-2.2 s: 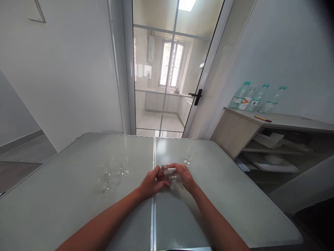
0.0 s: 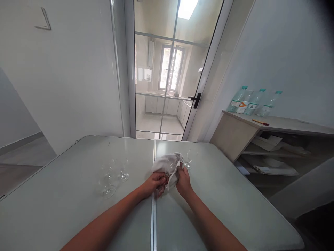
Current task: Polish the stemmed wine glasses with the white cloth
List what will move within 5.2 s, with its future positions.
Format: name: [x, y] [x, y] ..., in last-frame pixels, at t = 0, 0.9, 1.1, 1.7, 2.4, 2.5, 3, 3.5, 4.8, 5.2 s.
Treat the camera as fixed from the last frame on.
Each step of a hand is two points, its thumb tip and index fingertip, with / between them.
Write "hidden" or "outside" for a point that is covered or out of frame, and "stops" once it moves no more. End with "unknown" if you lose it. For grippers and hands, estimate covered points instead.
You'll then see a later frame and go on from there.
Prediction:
white cloth: [167, 166] [164, 172] [168, 169] [165, 187] [167, 178] [167, 170] [159, 191] [166, 184] [173, 167] [170, 167]
clear stemmed wine glass: [166, 172] [166, 166] [169, 165] [160, 168] [156, 165] [154, 163] [158, 168] stops
left hand: [167, 180]/[165, 186] [167, 180]/[164, 181] [169, 182]/[169, 180] [159, 169]/[161, 162] [154, 165]/[153, 159] [154, 164]/[152, 159] [157, 166]/[158, 163] [155, 166]/[156, 161] [159, 168]/[153, 157] [161, 171]/[155, 161]
right hand: [179, 164]/[174, 165] [167, 170]/[165, 166] [169, 169]/[167, 166] [163, 172]/[159, 176] [169, 167]/[164, 169] [168, 169]/[165, 169] [166, 191]/[156, 190] [167, 182]/[163, 179] [176, 164]/[172, 162] [175, 163]/[170, 163]

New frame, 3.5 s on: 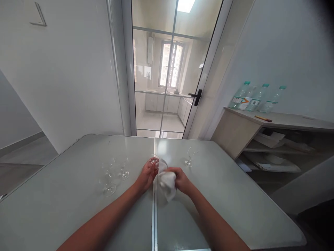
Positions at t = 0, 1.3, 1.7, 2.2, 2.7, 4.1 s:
white cloth: [167, 183] [174, 165] [171, 165] [177, 169] [171, 180] [200, 173]
clear stemmed wine glass: [158, 166] [157, 163] [158, 166] [159, 164] [161, 169] [203, 158]
left hand: [156, 164]/[157, 160] [160, 167]/[153, 156] [162, 170]/[155, 159] [161, 168]/[154, 157] [165, 175]/[159, 160] [161, 168]/[162, 166]
right hand: [168, 180]/[164, 178] [176, 162]/[173, 160] [176, 161]/[171, 161] [182, 159]/[180, 164] [166, 174]/[165, 172] [199, 162]/[200, 164]

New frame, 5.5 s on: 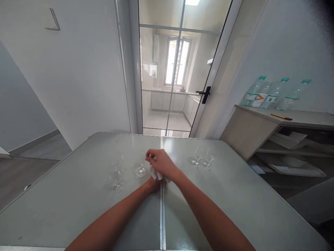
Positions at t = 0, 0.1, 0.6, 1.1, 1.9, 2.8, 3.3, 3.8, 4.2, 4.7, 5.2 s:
white cloth: [158, 174] [174, 170] [187, 168] [174, 178] [168, 179] [183, 167] [188, 165] [193, 164] [173, 174] [176, 169] [178, 167]
clear stemmed wine glass: [143, 166] [151, 162] [168, 162] [161, 163] [156, 161] [164, 166] [165, 168] [170, 168] [170, 173] [171, 171] [173, 171]
left hand: [169, 167]/[168, 171] [166, 164]/[168, 168] [171, 168]/[171, 169] [171, 167]/[170, 166] [165, 161]/[162, 166] [172, 169]/[171, 176] [168, 167]/[169, 164] [174, 174]/[173, 168] [171, 177]/[172, 176] stops
right hand: [148, 158]/[147, 160] [162, 153]/[162, 156] [189, 151]/[184, 151] [175, 160]/[170, 162] [172, 172]/[171, 174] [193, 156]/[187, 159] unknown

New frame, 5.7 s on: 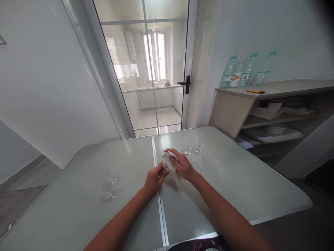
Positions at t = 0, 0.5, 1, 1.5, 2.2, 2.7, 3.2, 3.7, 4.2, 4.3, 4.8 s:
white cloth: [171, 165] [177, 159] [173, 163] [174, 165] [172, 165] [174, 167] [178, 152] [166, 157] [167, 156] [167, 159] [166, 165]
clear stemmed wine glass: [166, 166] [169, 166] [169, 166] [169, 164] [168, 166] [169, 167] [167, 158] [163, 164] stops
left hand: [167, 172]/[168, 166] [166, 173]/[167, 163] [166, 173]/[167, 164] [166, 172]/[166, 163] [167, 173]/[168, 166] [167, 174]/[168, 165] [163, 167]/[164, 169] [162, 168]/[164, 178] [161, 173]/[158, 178] [163, 174]/[159, 179] [159, 164]/[159, 172]
right hand: [171, 156]/[165, 153] [178, 148]/[171, 149] [177, 163]/[167, 157] [177, 162]/[167, 155] [172, 161]/[164, 153] [173, 157]/[166, 154] [185, 144]/[179, 140] [174, 151]/[162, 154] [161, 174]/[158, 170] [162, 170]/[162, 171] [170, 156]/[159, 159]

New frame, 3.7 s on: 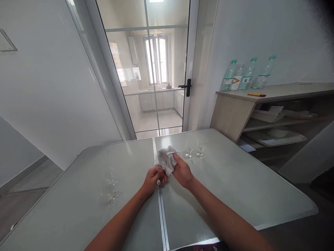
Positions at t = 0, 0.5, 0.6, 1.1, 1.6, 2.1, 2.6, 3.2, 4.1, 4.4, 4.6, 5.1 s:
white cloth: [167, 160] [168, 159] [168, 161] [166, 167] [168, 166] [164, 166] [159, 169] [165, 193] [164, 190] stops
clear stemmed wine glass: [163, 166] [163, 168] [163, 169] [164, 168] [166, 171] [161, 166] [152, 167] [158, 170] [161, 171] [158, 169] stops
left hand: [162, 170]/[164, 181] [162, 175]/[159, 181] [163, 177]/[160, 181] [160, 166]/[160, 174] [167, 178]/[168, 184] [165, 170]/[165, 171] unknown
right hand: [175, 153]/[162, 157] [162, 176]/[158, 173] [163, 172]/[163, 173] [170, 158]/[160, 161] [166, 168]/[166, 171] [165, 163]/[159, 166] [165, 175]/[157, 169] [160, 180]/[158, 177] [160, 180]/[160, 174] [161, 170]/[162, 175] [162, 170]/[164, 176] [159, 177]/[158, 175]

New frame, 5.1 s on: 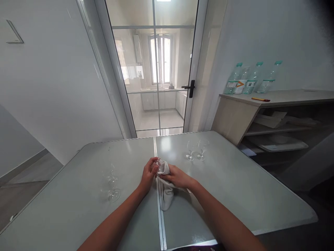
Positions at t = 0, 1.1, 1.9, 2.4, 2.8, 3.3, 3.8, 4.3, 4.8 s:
white cloth: [166, 190] [179, 160] [180, 162] [170, 166] [172, 167] [213, 163] [223, 169] stops
clear stemmed wine glass: [160, 167] [163, 164] [164, 163] [160, 165] [164, 166] [217, 141] [216, 149] [213, 149] [214, 148]
left hand: [158, 166]/[159, 161] [164, 171]/[160, 159] [162, 167]/[159, 156] [159, 167]/[156, 157] [162, 169]/[160, 158] [157, 163]/[162, 165] [158, 164]/[163, 168] stops
right hand: [160, 177]/[158, 174] [179, 158]/[178, 154] [183, 158]/[179, 154] [171, 169]/[167, 165] [177, 170]/[173, 170] [205, 147]/[209, 151] [213, 153]/[215, 156] stops

